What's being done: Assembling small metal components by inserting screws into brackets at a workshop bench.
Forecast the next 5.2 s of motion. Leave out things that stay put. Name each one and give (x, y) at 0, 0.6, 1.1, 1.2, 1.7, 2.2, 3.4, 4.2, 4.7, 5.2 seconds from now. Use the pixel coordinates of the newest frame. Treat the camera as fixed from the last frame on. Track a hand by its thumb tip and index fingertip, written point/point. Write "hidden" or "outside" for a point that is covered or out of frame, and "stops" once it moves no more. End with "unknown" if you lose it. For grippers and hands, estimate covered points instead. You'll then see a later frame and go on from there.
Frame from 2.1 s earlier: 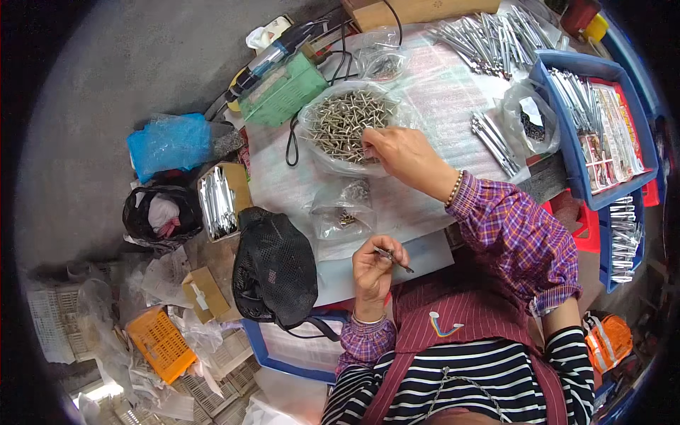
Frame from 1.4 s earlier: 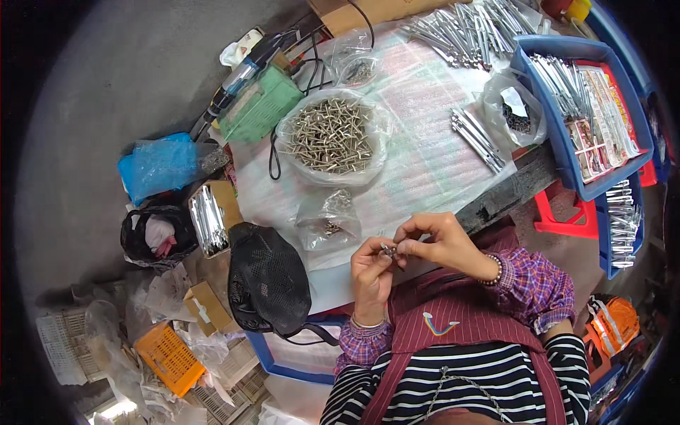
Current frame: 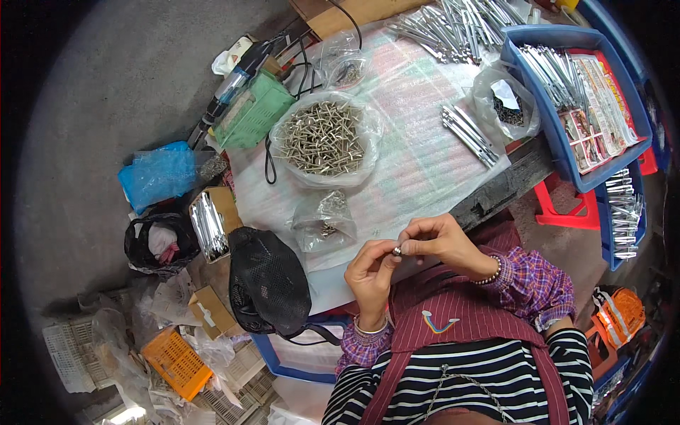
chrome metal bracket arm: (395, 252) (391, 254) (400, 252) (401, 252) (395, 269) (393, 270) (392, 264) (380, 278) (369, 269) (373, 265)
small metal screw: (401, 250) (394, 248) (397, 247) (398, 247) (399, 263) (396, 264) (396, 260) (382, 198) hidden hidden
small metal screw: hidden hidden hidden hidden hidden hidden hidden hidden (345, 158) (385, 264)
left hand: (399, 253)/(395, 244) (394, 254)/(385, 243) (395, 252)/(384, 240) (396, 253)/(386, 243) (395, 259)/(393, 260) (395, 260)/(395, 263) (392, 262)/(384, 257) (367, 279)/(368, 266) (361, 267)/(365, 257) (373, 263)/(374, 255)
right hand: (405, 247)/(401, 249) (402, 256)/(399, 240) (409, 254)/(406, 241) (410, 254)/(408, 242) (413, 268)/(407, 259) (410, 273)/(406, 262) (405, 269)/(402, 258) (390, 213)/(383, 200) (354, 164)/(349, 160) (399, 276)/(391, 261)

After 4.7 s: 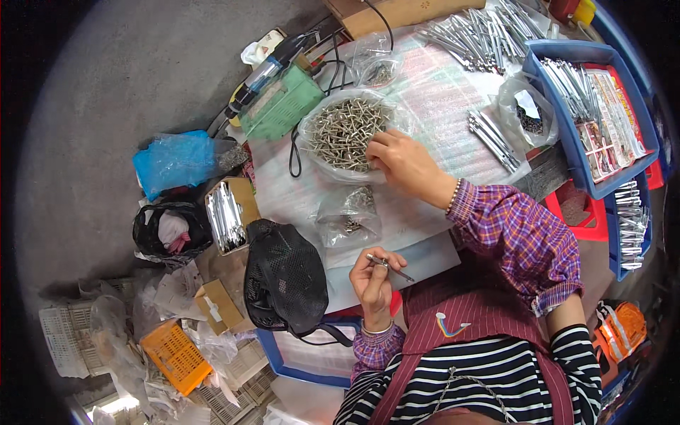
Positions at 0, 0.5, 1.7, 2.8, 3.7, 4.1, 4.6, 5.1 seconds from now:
chrome metal bracket arm: (390, 268) (396, 263) (411, 254) (430, 245) (499, 123) (514, 125) (458, 117) (338, 244)
small metal screw: (370, 157) (408, 262) (420, 250) (440, 240) hidden hidden hidden hidden
left hand: (383, 265)/(386, 256) (396, 261)/(396, 254) (409, 253)/(407, 248) (425, 249)/(426, 233) (511, 126)/(520, 126) (515, 121)/(518, 117) (478, 124)/(481, 117) (359, 234)/(353, 225)
right hand: (378, 164)/(374, 160) (421, 274)/(414, 259) (435, 267)/(425, 255) (447, 245)/(436, 244) (493, 252)/(488, 241) (489, 254)/(485, 244) (493, 252)/(488, 243) (427, 234)/(416, 224)

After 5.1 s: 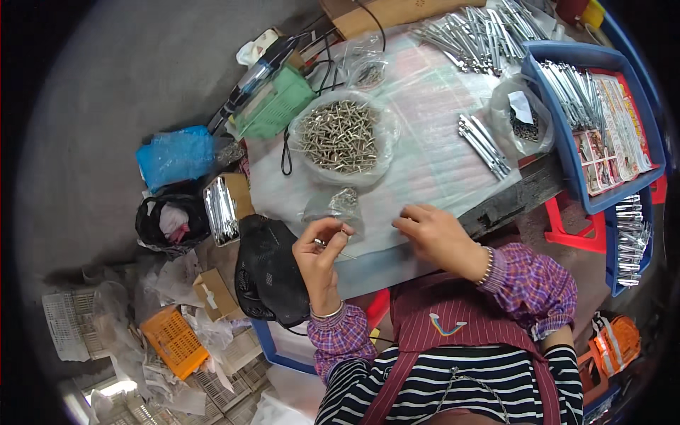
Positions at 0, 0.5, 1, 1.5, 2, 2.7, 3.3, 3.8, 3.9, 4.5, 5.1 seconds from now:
chrome metal bracket arm: (322, 242) (344, 256) (362, 254) (340, 252) (348, 254) (398, 249) (403, 252) (410, 259) (405, 255) (407, 251) (400, 253)
small bunch of chrome bracket arms: (484, 147) (484, 147) (484, 147) (484, 147) (484, 147) (484, 147) (484, 147) (484, 147) (484, 147) (480, 139) (466, 167)
left hand: (342, 233)/(338, 224) (355, 249)/(356, 243) (379, 238)/(378, 230) (351, 241)/(350, 234) (362, 240)/(364, 231) (419, 246)/(421, 236) (425, 252)/(425, 242) (426, 253)/(430, 246) (420, 252)/(424, 246) stops
right hand: (412, 237)/(401, 226) (396, 228)/(390, 221) (415, 245)/(410, 238) (419, 250)/(414, 242) (420, 254)/(415, 250) (440, 244)/(434, 239) (438, 247)/(432, 236) (438, 250)/(430, 238) (451, 236)/(449, 221) (489, 167)/(491, 146) (471, 168)/(466, 164)

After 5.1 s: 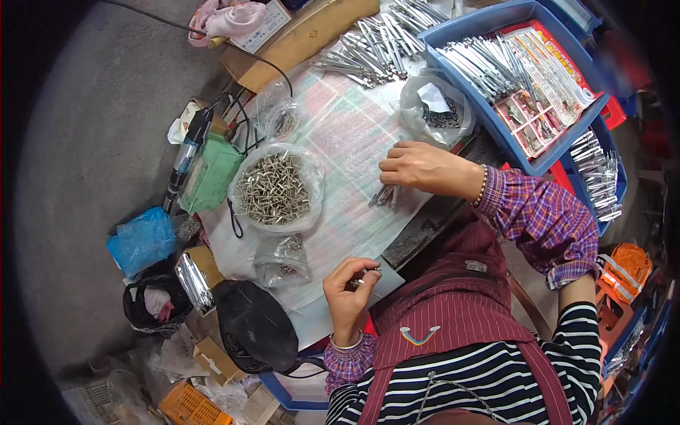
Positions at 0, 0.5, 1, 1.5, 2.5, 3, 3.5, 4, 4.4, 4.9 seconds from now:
chrome metal bracket arm: (357, 282) (356, 281) (351, 286) (351, 287) (372, 269) (377, 269) (388, 271) stops
chrome metal bracket arm: hidden hidden (391, 157) (383, 151) (414, 251) (414, 256) (422, 252) (418, 258) (420, 260) (419, 264)
small metal screw: (374, 270) (373, 269) (368, 273) (367, 274) (386, 250) (393, 251) (407, 250) (407, 252) (409, 253) (409, 259)
small bunch of chrome bracket arms: (390, 183) (396, 165) stops
left hand: (375, 273)/(374, 266) (374, 273)/(373, 266) (368, 275)/(368, 271) (368, 276)/(367, 271) (383, 254)/(383, 249) (390, 257)/(389, 252) (400, 252)/(399, 247) (400, 256)/(398, 250) (402, 257)/(400, 252) (405, 263)/(398, 253)
right hand: (402, 179)/(396, 177) (400, 186)/(391, 182) (407, 177)/(399, 158) (404, 157)/(388, 135) (411, 254)/(395, 244) (409, 252)/(398, 246) (421, 244)/(406, 243) (416, 249)/(405, 245) (417, 252)/(407, 247) (418, 265)/(406, 254)

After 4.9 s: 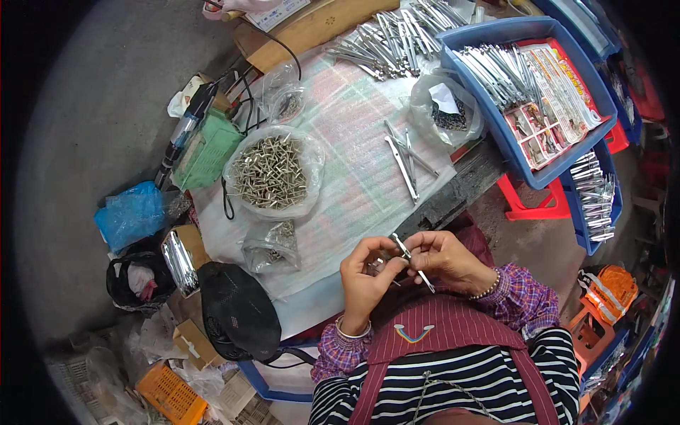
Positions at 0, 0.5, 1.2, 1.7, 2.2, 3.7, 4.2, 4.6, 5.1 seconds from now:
chrome metal bracket arm: (381, 270) (383, 269) (383, 266) (385, 270) (387, 273) (396, 269) (385, 267) (391, 271) (392, 273)
left hand: (399, 260)/(393, 249) (401, 260)/(398, 246) (399, 252)/(400, 247) (398, 259)/(395, 254) stops
right hand: (412, 263)/(401, 251) (413, 267)/(404, 260) (416, 268)/(405, 262) (413, 263)/(405, 256) (415, 261)/(402, 255) (423, 259)/(417, 249) stops

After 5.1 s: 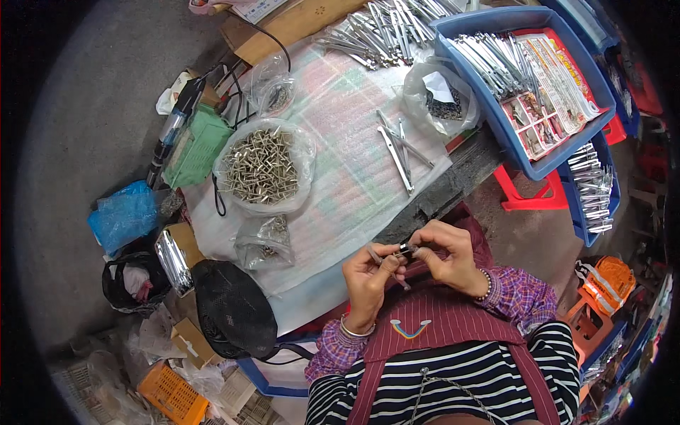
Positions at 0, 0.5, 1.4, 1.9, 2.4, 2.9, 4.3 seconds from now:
chrome metal bracket arm: (387, 267) (379, 262) (397, 246) (394, 249) (398, 247) (392, 247) (394, 261)
chrome metal bracket arm: (406, 250) (405, 246) (416, 235) (416, 242) (408, 243) (402, 241) (397, 255)
small metal screw: (399, 256) (399, 252) (410, 241) (408, 247) (406, 247) (402, 246) (404, 252)

